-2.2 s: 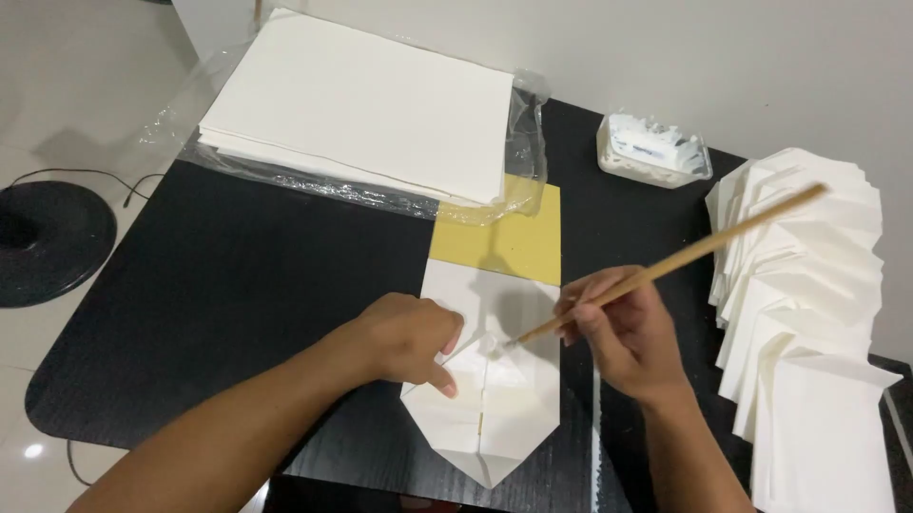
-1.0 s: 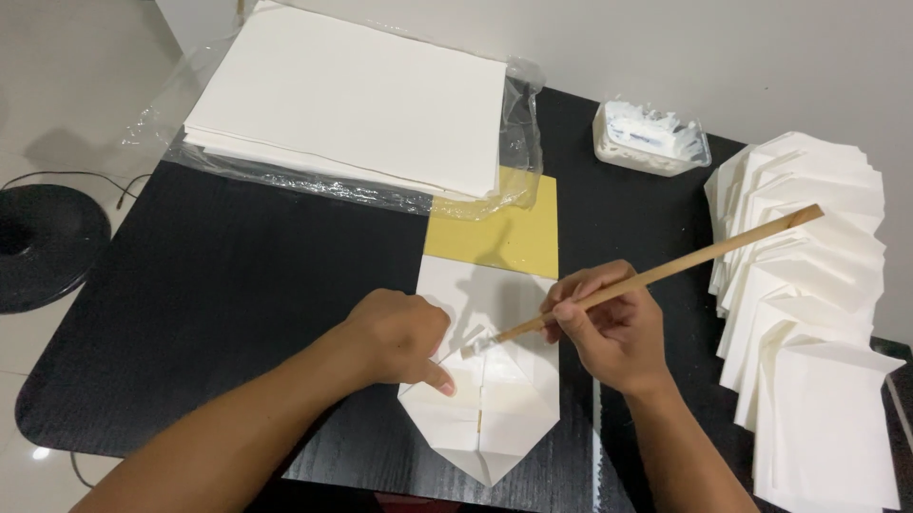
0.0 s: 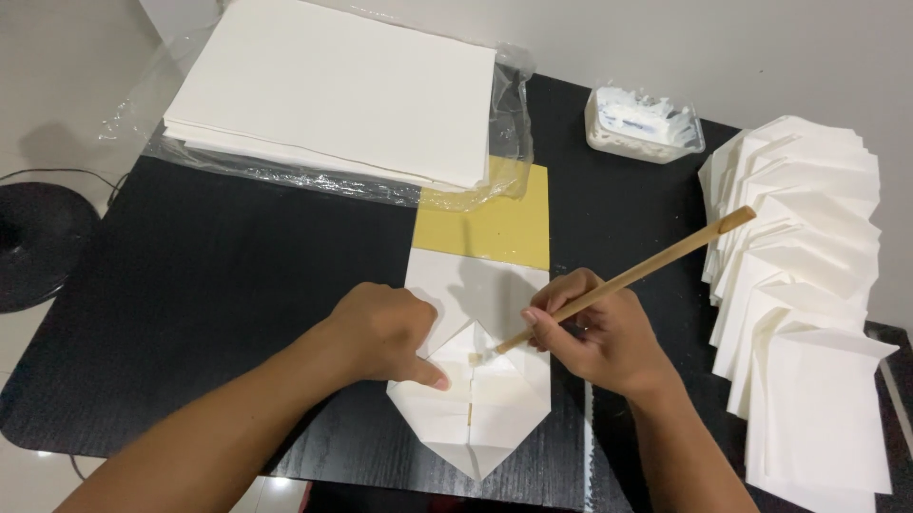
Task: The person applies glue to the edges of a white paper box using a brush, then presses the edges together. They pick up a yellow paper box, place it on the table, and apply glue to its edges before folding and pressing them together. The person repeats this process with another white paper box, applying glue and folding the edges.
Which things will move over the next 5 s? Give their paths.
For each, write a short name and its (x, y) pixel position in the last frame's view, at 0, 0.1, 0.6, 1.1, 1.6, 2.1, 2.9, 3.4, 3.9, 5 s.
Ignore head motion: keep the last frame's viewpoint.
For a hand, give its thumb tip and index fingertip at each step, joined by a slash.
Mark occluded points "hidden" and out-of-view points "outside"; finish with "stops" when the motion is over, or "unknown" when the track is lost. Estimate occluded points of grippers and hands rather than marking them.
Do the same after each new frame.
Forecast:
long wooden glue brush: (613, 286) (615, 286) (651, 278) (604, 317) (620, 299) (615, 276) (612, 300) (608, 278) (632, 286) (658, 264)
right hand: (529, 318)/(548, 314) (533, 316)/(551, 313) (560, 315)/(571, 315) (515, 343)/(534, 334) (519, 318)/(537, 314) (533, 302)/(553, 302) (517, 316)/(534, 313) (529, 292)/(545, 292) (535, 301)/(552, 301) (565, 274)/(578, 278)

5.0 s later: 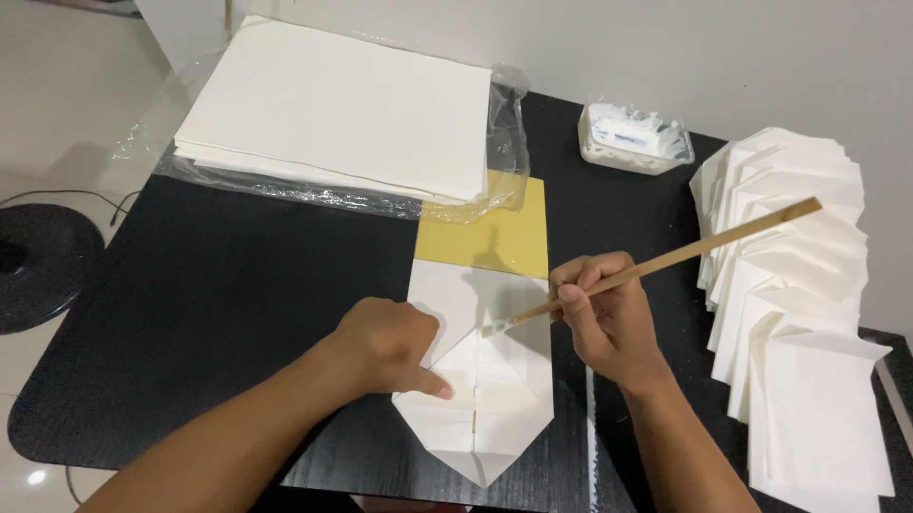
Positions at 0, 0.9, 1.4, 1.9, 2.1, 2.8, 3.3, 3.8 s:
long wooden glue brush: (652, 266) (680, 155) (670, 169) stops
folded white paper box: (476, 363) (473, 367) (473, 362) (471, 350) (472, 350) (475, 346) stops
left hand: (442, 384)/(412, 350) (442, 400)/(426, 369) (438, 389)/(428, 363) (435, 394)/(439, 354) (441, 399)/(448, 359) (433, 436)/(465, 401) (436, 504)/(470, 417) (461, 428)/(465, 396)
right hand: (564, 279)/(577, 283) (655, 137)/(653, 138) (615, 224)/(683, 204) (518, 410)/(507, 339) (519, 411)/(499, 364) (506, 436)/(475, 412) (520, 441)/(473, 413) (481, 440)/(485, 385)

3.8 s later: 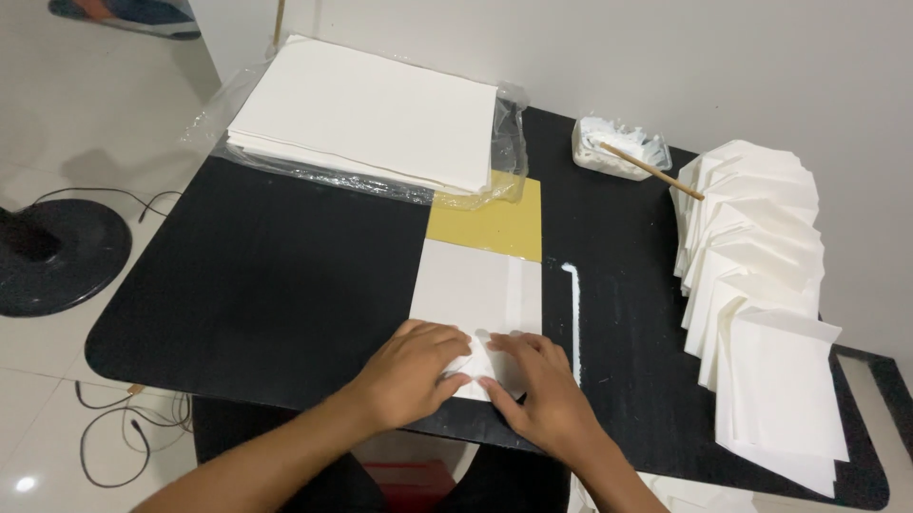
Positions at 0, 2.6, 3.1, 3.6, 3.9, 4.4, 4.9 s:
long wooden glue brush: (651, 170) (744, 144) (688, 145) (744, 147) (735, 188) (682, 408) (623, 435)
folded white paper box: (476, 319) (475, 318) (472, 325) (469, 332) (477, 331) stops
right hand: (484, 385)/(488, 342) (785, 146)/(756, 152) (710, 145)/(695, 151) (792, 150)/(754, 157) (819, 190)/(772, 192) (665, 402)/(639, 395) (606, 433)/(580, 424)

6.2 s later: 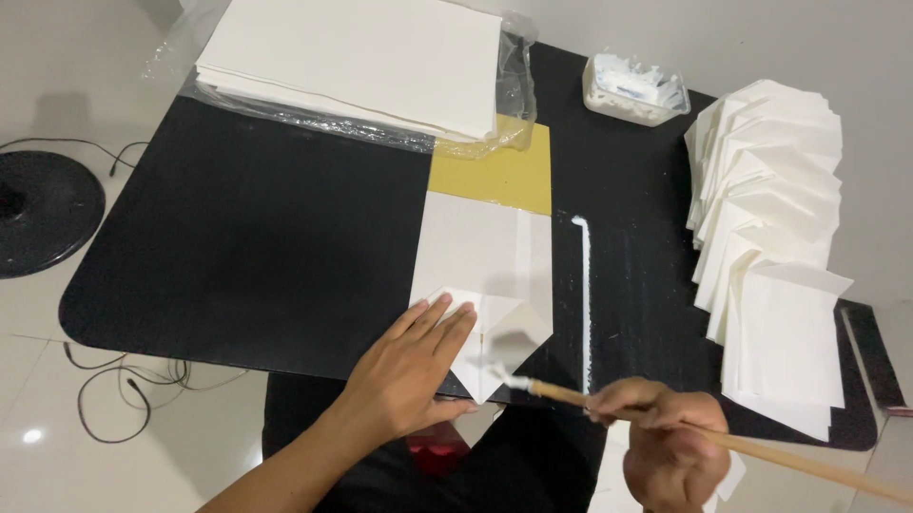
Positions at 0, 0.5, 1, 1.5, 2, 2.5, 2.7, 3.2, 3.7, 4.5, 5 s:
long wooden glue brush: (699, 433) (692, 413) (635, 353) (683, 357) (658, 357) (697, 365) (648, 363) (666, 380) (671, 395) (694, 378) (625, 354)
right hand: (698, 433)/(650, 422) (681, 417)/(633, 415) (591, 344)/(580, 347) (627, 349)/(623, 348) (616, 348)/(613, 346) (650, 354)/(653, 348) (605, 356)/(603, 349) (622, 372)/(622, 364) (623, 385)/(622, 375) (652, 359)/(653, 355) (585, 347)/(580, 337)

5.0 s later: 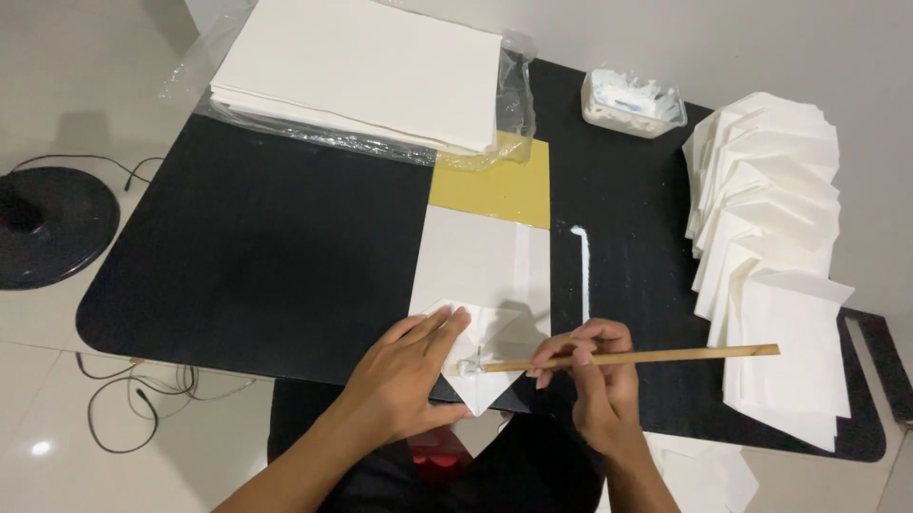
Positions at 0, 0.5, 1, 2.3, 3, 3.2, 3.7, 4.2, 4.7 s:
long wooden glue brush: (621, 358) (697, 416) (615, 497) (630, 405) (661, 415) (683, 414) (687, 404) (691, 411) (697, 410)
right hand: (582, 351)/(576, 341) (674, 397)/(671, 390) (584, 484)/(573, 466) (580, 393)/(569, 384) (588, 398)/(575, 383) (630, 399)/(618, 387) (615, 389)/(610, 381) (637, 391)/(635, 382) (648, 388)/(645, 381)

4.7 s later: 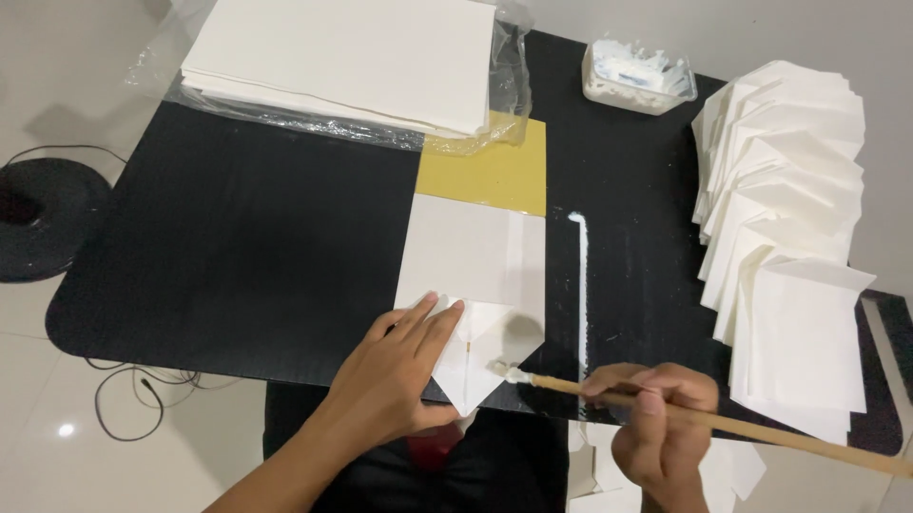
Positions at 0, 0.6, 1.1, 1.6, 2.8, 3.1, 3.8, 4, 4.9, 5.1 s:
long wooden glue brush: (699, 416) (620, 380) (700, 392) (626, 380) (663, 396) (664, 401) (680, 408) (674, 420) (688, 412) (670, 405)
right hand: (647, 391)/(643, 383) (573, 370)/(561, 357) (651, 378)/(651, 368) (579, 370)/(575, 358) (608, 385)/(607, 378) (616, 391)/(615, 384) (628, 390)/(628, 380) (608, 399)/(603, 390) (634, 398)/(637, 393) (619, 395)/(617, 388)

